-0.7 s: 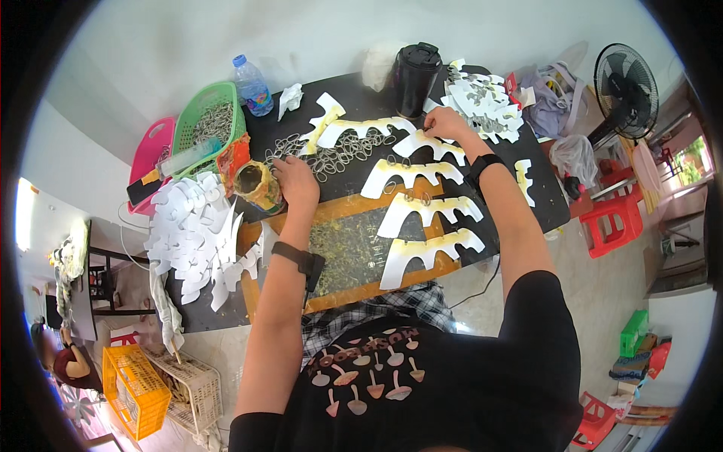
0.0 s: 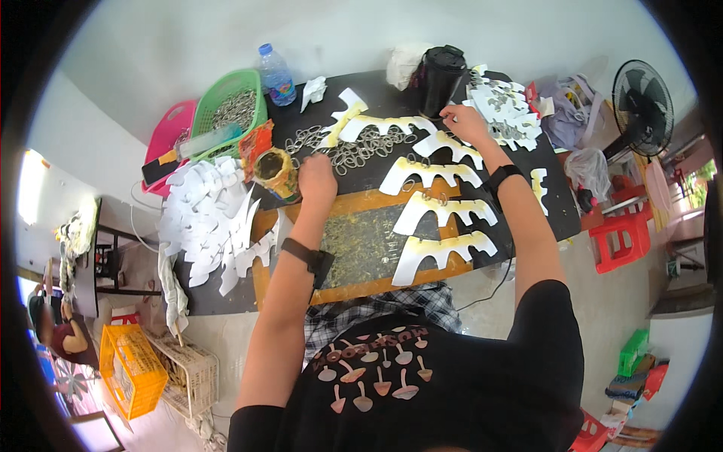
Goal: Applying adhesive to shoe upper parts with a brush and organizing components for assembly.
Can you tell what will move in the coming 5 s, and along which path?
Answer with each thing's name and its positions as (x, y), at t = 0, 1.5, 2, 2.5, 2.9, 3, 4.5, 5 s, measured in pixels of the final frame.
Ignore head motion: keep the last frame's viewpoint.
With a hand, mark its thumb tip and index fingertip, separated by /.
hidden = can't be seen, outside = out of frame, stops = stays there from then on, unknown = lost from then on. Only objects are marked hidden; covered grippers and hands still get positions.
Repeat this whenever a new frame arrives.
oval metal ring: hidden (381, 148) (433, 121) (467, 140) (466, 142) (467, 143) (468, 135) (469, 129)
oval metal ring: hidden hidden (359, 175) (370, 159) (371, 161) (371, 161) hidden (370, 162)
left hand: (321, 170)/(320, 168) (369, 160)/(374, 159) (358, 155)/(371, 154) stops
right hand: (447, 121)/(444, 117) (383, 146)/(381, 143) (437, 122)/(433, 117) (469, 139)/(468, 135) (468, 141)/(466, 137) (470, 140)/(466, 134) (469, 135)/(470, 127) (471, 131)/(470, 128)

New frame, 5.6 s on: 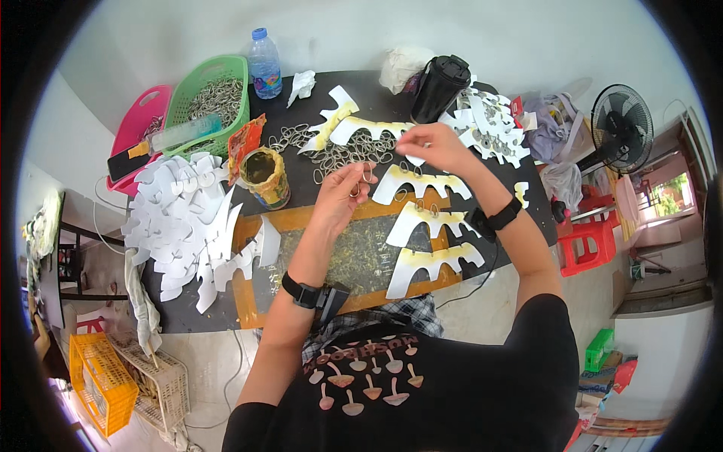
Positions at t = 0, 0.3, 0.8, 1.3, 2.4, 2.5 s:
oval metal ring: (368, 174) (363, 168) (385, 109) (378, 118) (359, 115) (359, 115)
left hand: (358, 165)/(370, 167) (357, 163)/(369, 167) (355, 174)/(356, 162) (356, 169)/(355, 162) (326, 188)/(325, 182) (325, 188)/(323, 183)
right hand: (403, 152)/(404, 147) (367, 166)/(363, 163) (387, 107)/(382, 105) (379, 114)/(374, 112) (358, 115)/(361, 112) (353, 116)/(356, 112)

